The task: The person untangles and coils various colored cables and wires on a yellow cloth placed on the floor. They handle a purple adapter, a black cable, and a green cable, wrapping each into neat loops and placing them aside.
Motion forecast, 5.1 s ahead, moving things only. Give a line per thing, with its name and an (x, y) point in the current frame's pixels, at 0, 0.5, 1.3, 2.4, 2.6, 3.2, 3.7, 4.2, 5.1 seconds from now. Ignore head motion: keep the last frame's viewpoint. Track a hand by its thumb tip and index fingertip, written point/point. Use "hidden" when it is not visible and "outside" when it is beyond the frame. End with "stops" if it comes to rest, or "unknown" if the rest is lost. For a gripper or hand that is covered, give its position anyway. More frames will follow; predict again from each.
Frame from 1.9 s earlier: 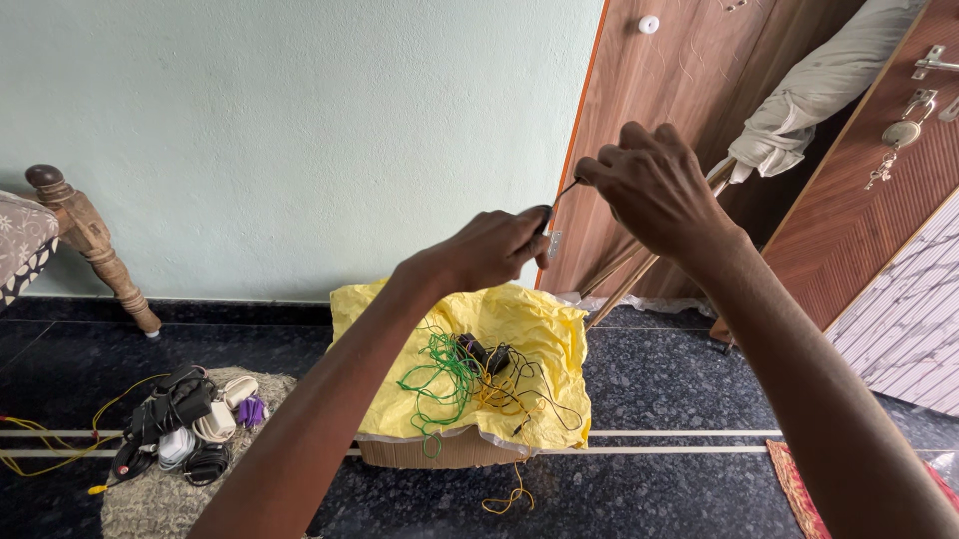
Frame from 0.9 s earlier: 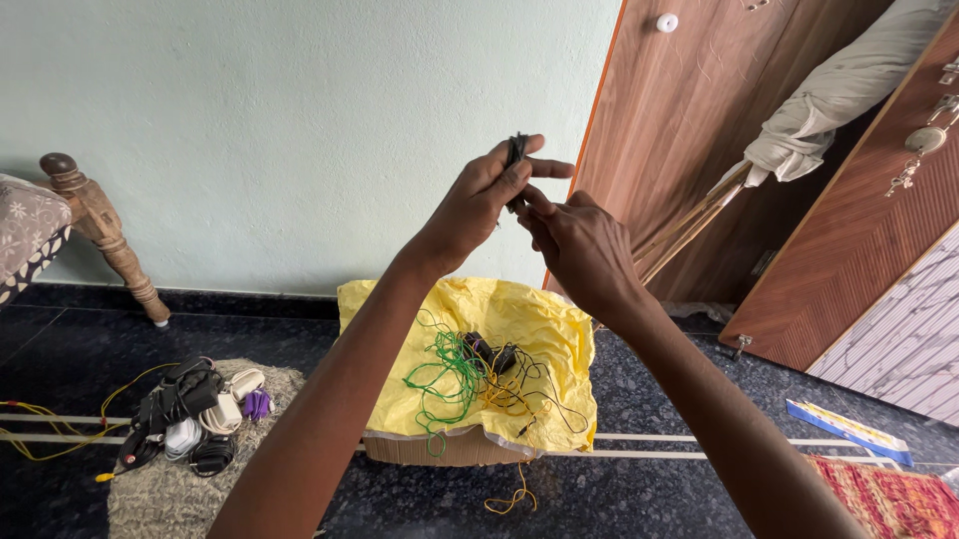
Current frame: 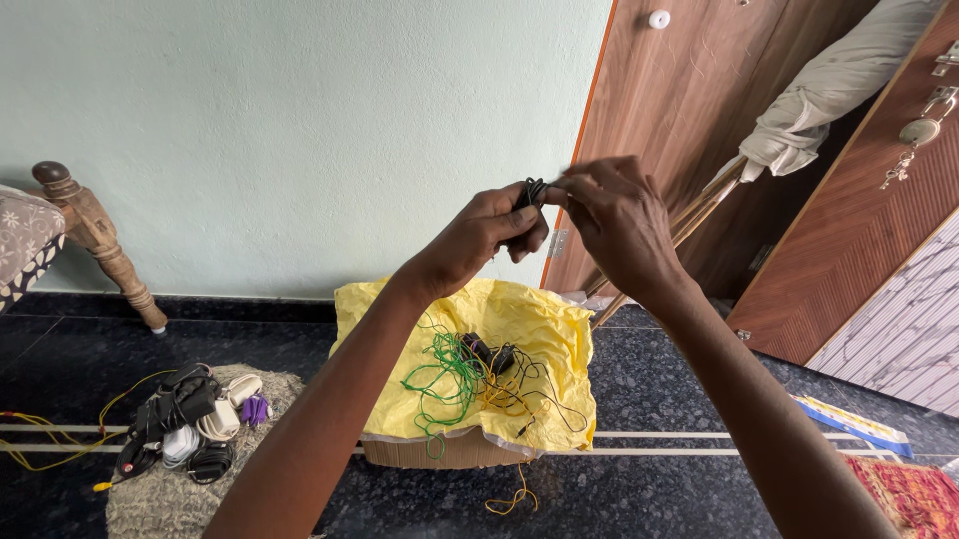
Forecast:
black cable: (530, 196) (538, 209) (535, 190) (550, 216) (548, 216) (541, 225) (538, 197) (555, 217) (546, 197)
left hand: (535, 203)/(563, 205) (537, 213)/(549, 234) (532, 201)/(524, 209) (546, 214)/(544, 230) (544, 212)/(538, 230) (537, 225)/(531, 242) (534, 188)/(536, 205) (552, 219)/(551, 232) (544, 190)/(558, 205)
right hand: (561, 196)/(554, 177) (618, 134)/(617, 133) (575, 191)/(567, 200) (560, 222)/(556, 233) (562, 222)/(558, 232) (553, 232)/(567, 225) (555, 230)/(557, 210) (559, 233)/(558, 232) (558, 225)/(562, 206)

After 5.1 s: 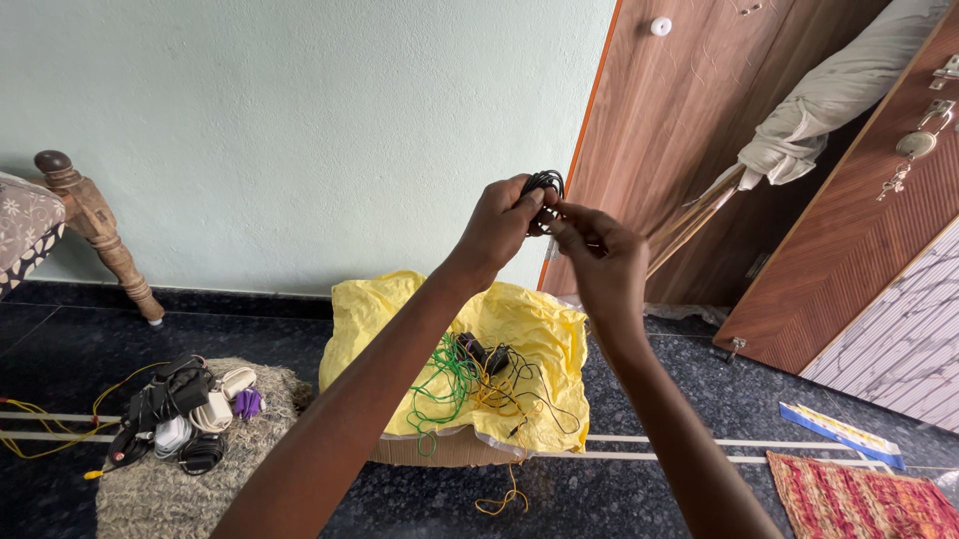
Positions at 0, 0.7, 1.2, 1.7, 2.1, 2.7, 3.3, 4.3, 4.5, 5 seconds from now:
black cable: (544, 198) (556, 213) (557, 204) (573, 213) (577, 228) (597, 227) (571, 217) (603, 247) (610, 245) (625, 256)
left hand: (542, 191)/(556, 206) (561, 211)/(558, 233) (556, 207)/(557, 228) (564, 227)/(554, 235) (572, 240)/(576, 238) (593, 246)/(604, 225) (565, 235)/(573, 212) (593, 279)/(587, 233) (595, 272)/(596, 236) (606, 269)/(620, 248)
right hand: (555, 226)/(560, 207) (566, 244)/(568, 231) (561, 257)/(567, 231) (573, 247)/(599, 184) (577, 250)/(587, 208) (593, 241)/(604, 213) (609, 252)/(593, 250) (595, 270)/(585, 264) (608, 265)/(614, 262) (619, 261)/(643, 260)

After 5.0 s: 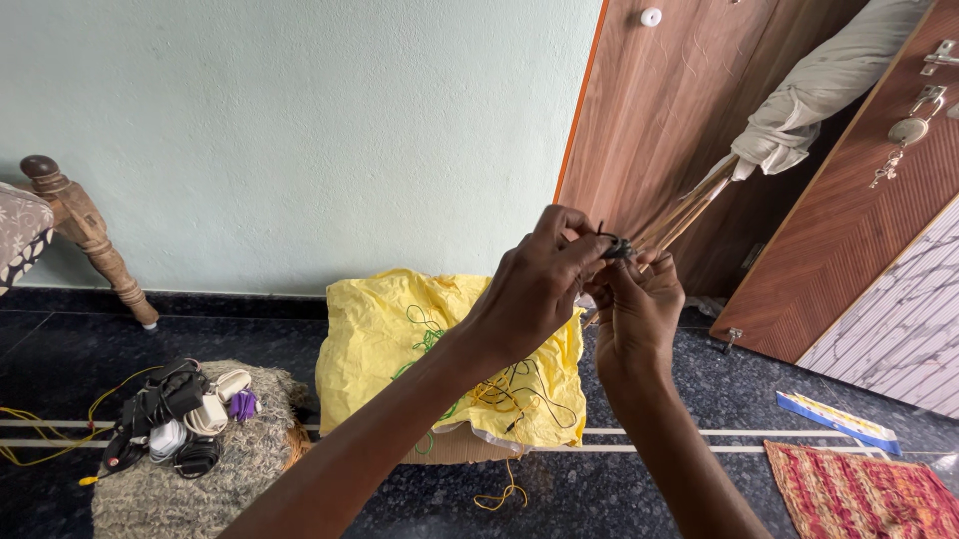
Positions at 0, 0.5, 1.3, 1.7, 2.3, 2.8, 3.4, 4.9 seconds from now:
black cable: (616, 249) (592, 230) (612, 287) (607, 253) (569, 276) (552, 243) (567, 241) (616, 223)
left hand: (597, 262)/(610, 241) (570, 240)/(581, 228) (610, 292)/(614, 271) (579, 246)/(600, 224) (557, 260)/(565, 254) (542, 233)/(528, 234) (564, 245)/(562, 243) (591, 230)/(605, 196)
right hand: (610, 254)/(634, 252) (627, 234)/(622, 225) (620, 269)/(605, 273) (625, 220)/(613, 223) (686, 149)/(673, 154) (590, 247)/(577, 250) (575, 251)/(579, 248) (612, 236)/(644, 231)

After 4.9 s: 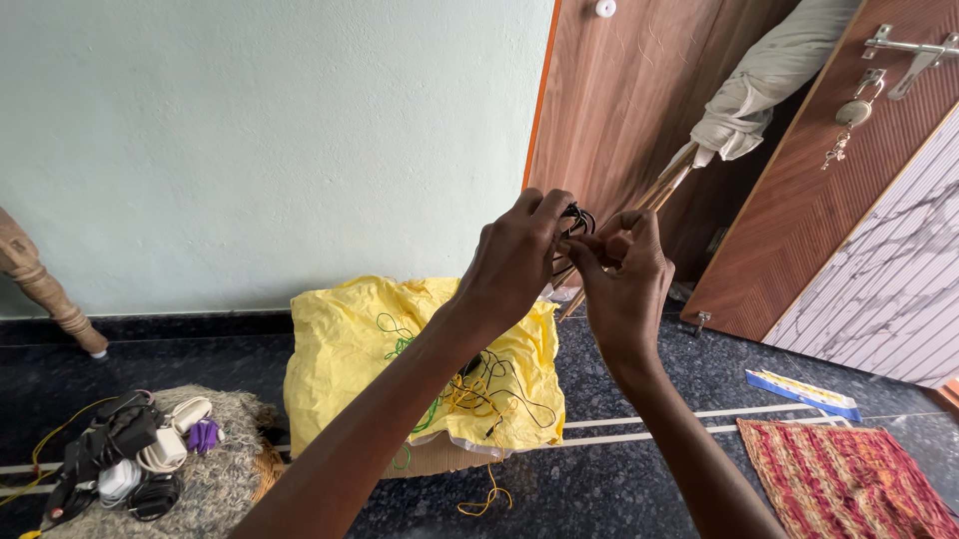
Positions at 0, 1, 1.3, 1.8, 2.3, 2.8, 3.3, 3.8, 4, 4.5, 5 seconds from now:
black cable: (577, 226) (560, 272) (571, 269) (572, 278) (579, 281) (549, 260) (546, 242) (564, 253) (562, 250) (568, 230) (563, 237)
left hand: (553, 235)/(565, 198) (551, 255)/(564, 231) (565, 251)/(577, 223) (564, 252)/(575, 231) (580, 267)/(577, 258) (547, 247)/(543, 246) (536, 219)/(551, 232) (550, 233)/(572, 247) (556, 233)/(573, 244) (564, 223)/(573, 214) (580, 250)/(568, 218)
right hand: (574, 240)/(606, 234) (593, 237)/(571, 238) (596, 231)/(585, 236) (612, 195)/(598, 209) (633, 157)/(622, 169) (585, 193)/(576, 205) (580, 219)/(570, 225) (591, 231)/(581, 234) (587, 235)/(582, 234) (583, 231)/(581, 224) (564, 244)/(569, 237)

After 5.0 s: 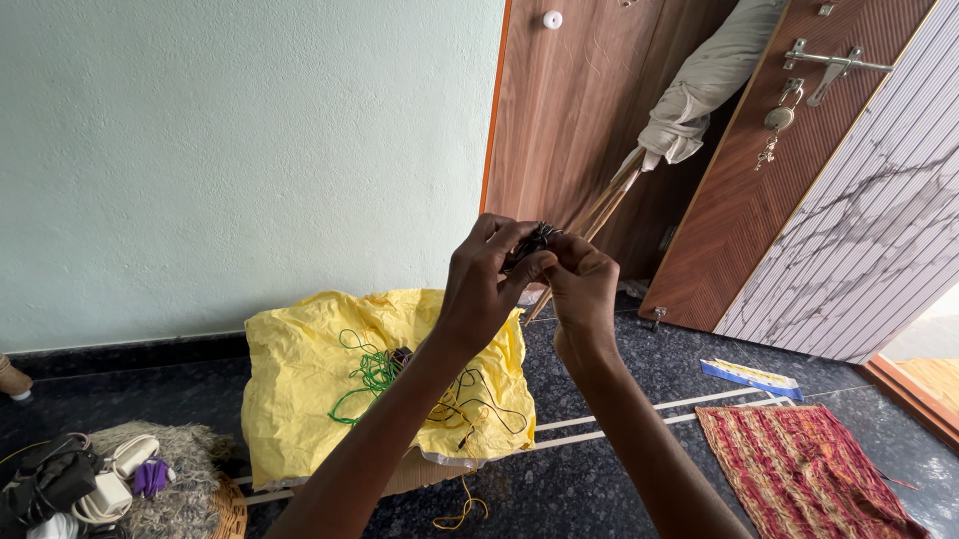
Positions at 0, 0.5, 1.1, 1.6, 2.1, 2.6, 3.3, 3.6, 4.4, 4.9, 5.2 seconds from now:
black cable: (533, 244) (535, 263) (532, 265) (541, 286) (521, 283) (524, 310) (515, 302) (518, 300) (520, 307) (519, 304) (518, 300)
left hand: (551, 257)/(538, 225) (542, 284)/(544, 255) (528, 289)/(536, 263) (537, 303)/(544, 279) (514, 281)/(519, 267) (534, 303)/(534, 292) (514, 284)/(516, 272) (516, 282)/(518, 271) (526, 301)/(526, 296) (529, 296)/(524, 269) (524, 291)/(529, 270)
right hand: (534, 251)/(538, 243) (546, 266)/(566, 229) (556, 256)/(536, 247) (549, 265)/(551, 264) (552, 241)/(562, 250) (550, 233)/(551, 244) (530, 270)/(527, 267) (533, 280)/(532, 269) (548, 275)/(536, 269) (551, 262)/(543, 269) (552, 261)/(550, 256)

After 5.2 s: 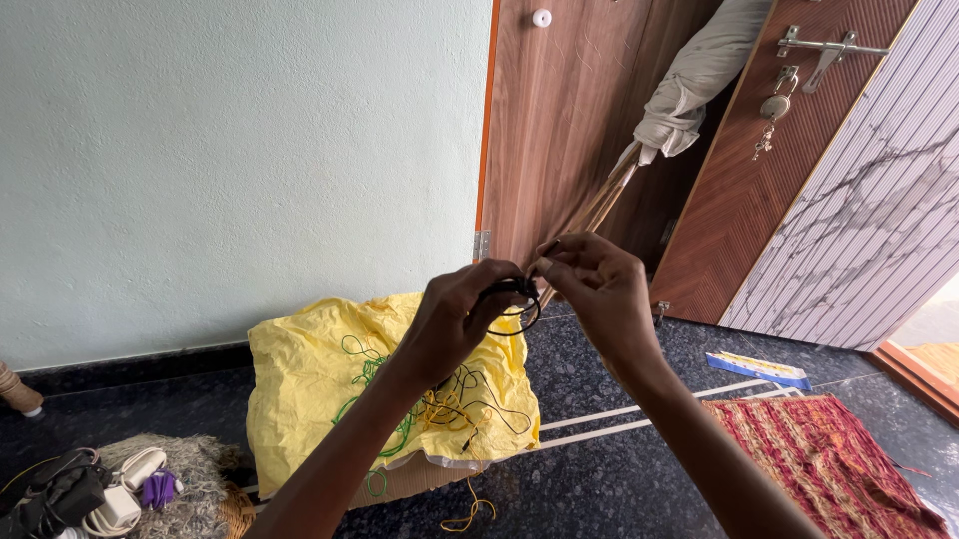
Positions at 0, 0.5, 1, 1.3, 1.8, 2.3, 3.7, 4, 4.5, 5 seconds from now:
black cable: (512, 304) (494, 285) (486, 291) (491, 295) (494, 287) (493, 312) (412, 280) (382, 269) (282, 306) (226, 380)
left hand: (518, 295)/(522, 273) (491, 266)/(501, 249) (490, 272)/(498, 260) (501, 289)/(506, 269) (500, 271)/(507, 248) (512, 307)/(525, 282) (419, 259)/(425, 248) (369, 277)/(366, 249) (286, 322)/(273, 291) (220, 393)/(208, 383)
right hand: (546, 264)/(544, 258) (530, 283)/(532, 276) (521, 283)/(523, 283) (524, 287)/(526, 286) (536, 279)/(529, 270) (535, 302)/(526, 285) (429, 267)/(427, 247) (399, 251)/(399, 218) (306, 287)/(306, 279) (245, 373)/(249, 361)

